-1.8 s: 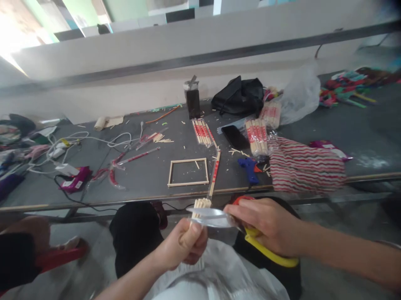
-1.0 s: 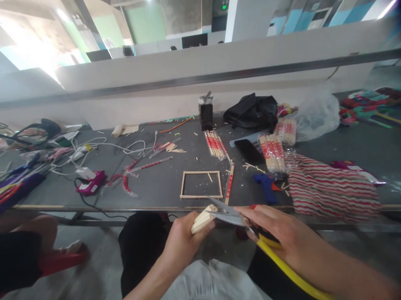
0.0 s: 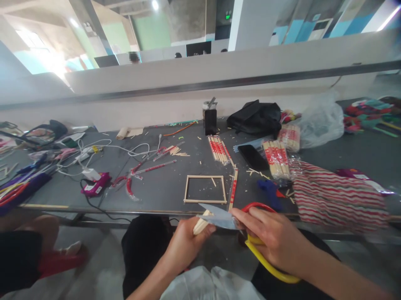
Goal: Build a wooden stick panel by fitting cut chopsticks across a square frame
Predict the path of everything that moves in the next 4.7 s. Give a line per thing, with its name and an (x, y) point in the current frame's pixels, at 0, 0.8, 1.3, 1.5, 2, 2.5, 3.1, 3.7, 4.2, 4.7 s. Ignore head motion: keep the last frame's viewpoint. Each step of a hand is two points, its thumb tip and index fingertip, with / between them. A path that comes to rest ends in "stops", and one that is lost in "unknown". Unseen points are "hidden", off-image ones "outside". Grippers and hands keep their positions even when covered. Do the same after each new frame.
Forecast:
bundle of cut wooden chopsticks: (200, 226) (160, 191) (165, 190) (167, 189) (216, 279) (222, 288) (228, 297) (225, 289) (227, 292) (211, 235)
scissors with red and yellow handles: (247, 231) (248, 212) (243, 221) (245, 230) (275, 276) (273, 278) (279, 283) (281, 278) (281, 277) (275, 228)
left hand: (213, 226)/(205, 237) (179, 188)/(172, 200) unknown
right hand: (253, 233)/(228, 213) (233, 212)/(233, 194) (232, 219)/(229, 206) (234, 228)/(228, 211) (268, 296)/(242, 251) outside/(241, 257) (290, 288)/(265, 284) (273, 278)/(248, 256) (286, 279)/(255, 267) (254, 233)/(245, 211)

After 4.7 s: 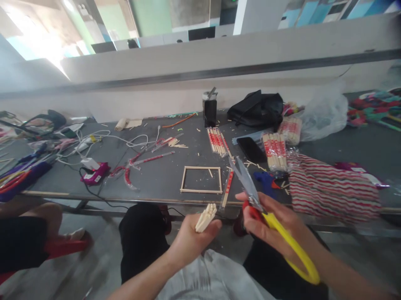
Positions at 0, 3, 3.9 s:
bundle of cut wooden chopsticks: (204, 222) (153, 168) (154, 167)
scissors with red and yellow handles: (264, 215) (232, 176) (232, 176)
left hand: (221, 223)/(204, 235) (166, 180)/(163, 172) (170, 173)/(167, 170)
right hand: (244, 219)/(238, 199) (132, 167)/(146, 173) (135, 167)/(151, 174)

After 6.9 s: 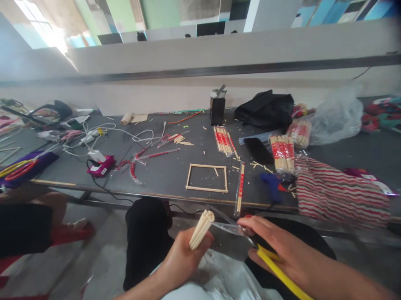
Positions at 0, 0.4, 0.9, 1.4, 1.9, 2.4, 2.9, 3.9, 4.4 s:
bundle of cut wooden chopsticks: (199, 233) (200, 231) (200, 224) (194, 212) (193, 210) (190, 209) (195, 219) (200, 223) (198, 221)
scissors with red and yellow handles: (257, 245) (252, 246) (246, 241) (231, 235) (229, 233) (226, 228) (234, 225) (233, 217) (236, 216)
left hand: (212, 237)/(212, 246) (205, 233)/(203, 245) (198, 230)/(206, 227) (184, 219)/(193, 203) (183, 216)/(192, 201) (182, 213)/(192, 202) (191, 225)/(200, 224) (201, 229)/(206, 227) (208, 224)/(209, 228)
right hand: (252, 251)/(236, 222) (244, 253)/(231, 223) (240, 249)/(228, 220) (228, 234)/(217, 214) (230, 236)/(217, 220) (230, 233)/(214, 213) (236, 226)/(215, 206) (238, 217)/(213, 198) (237, 213)/(219, 201)

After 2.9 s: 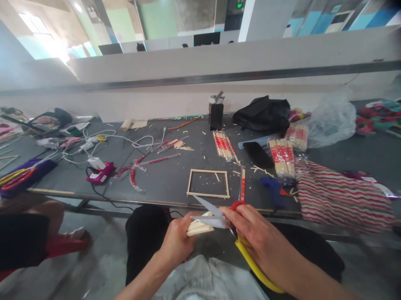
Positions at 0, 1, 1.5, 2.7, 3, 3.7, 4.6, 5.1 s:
bundle of cut wooden chopsticks: (197, 227) (203, 231) (201, 229) (203, 236) (192, 223) (182, 217) (193, 226) (187, 212)
scissors with red and yellow handles: (238, 232) (237, 225) (239, 224) (214, 216) (206, 209) (226, 208) (236, 214) (238, 216)
left hand: (193, 233)/(203, 232) (204, 238)/(209, 235) (212, 232)/(212, 236) (227, 260)/(226, 264) (216, 231)/(204, 242) (197, 219)/(197, 228) (210, 226)/(209, 234) (194, 211)/(196, 219)
right hand: (240, 234)/(218, 213) (242, 224)/(216, 205) (241, 220)/(222, 208) (199, 231)/(196, 209) (186, 220)/(188, 202) (217, 217)/(209, 198) (226, 221)/(217, 204) (227, 215)/(221, 202)

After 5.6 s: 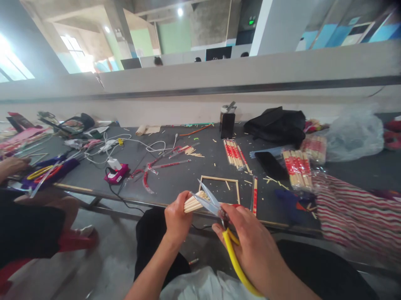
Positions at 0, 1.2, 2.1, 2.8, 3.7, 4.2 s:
bundle of cut wooden chopsticks: (192, 203) (192, 208) (191, 209) (167, 185) (161, 177) (178, 176)
scissors with red and yellow handles: (227, 227) (221, 227) (219, 224) (213, 209) (221, 218) (278, 197)
left hand: (185, 205)/(191, 197) (183, 211)/(190, 202) (184, 212)/(191, 204) (180, 183)/(182, 186) (162, 164)/(172, 175) (189, 175)/(187, 184)
right hand: (218, 226)/(218, 210) (218, 225)/(214, 217) (217, 220)/(209, 207) (207, 208)/(208, 197) (215, 219)/(214, 204) (277, 201)/(276, 186)

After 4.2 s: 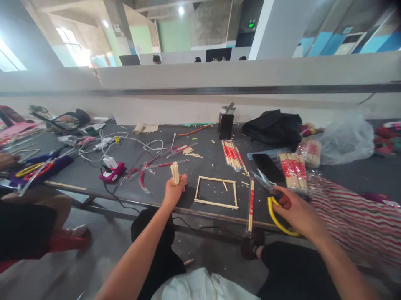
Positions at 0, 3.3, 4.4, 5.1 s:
bundle of cut wooden chopsticks: (175, 176) (177, 177) (186, 189) (204, 215)
scissors with red and yellow handles: (274, 198) (255, 190) stops
left hand: (186, 175)/(184, 184) (186, 185)/(187, 183) unknown
right hand: (273, 202)/(272, 187) (164, 171)/(166, 168) (182, 180)/(193, 161) (259, 198)/(250, 179)

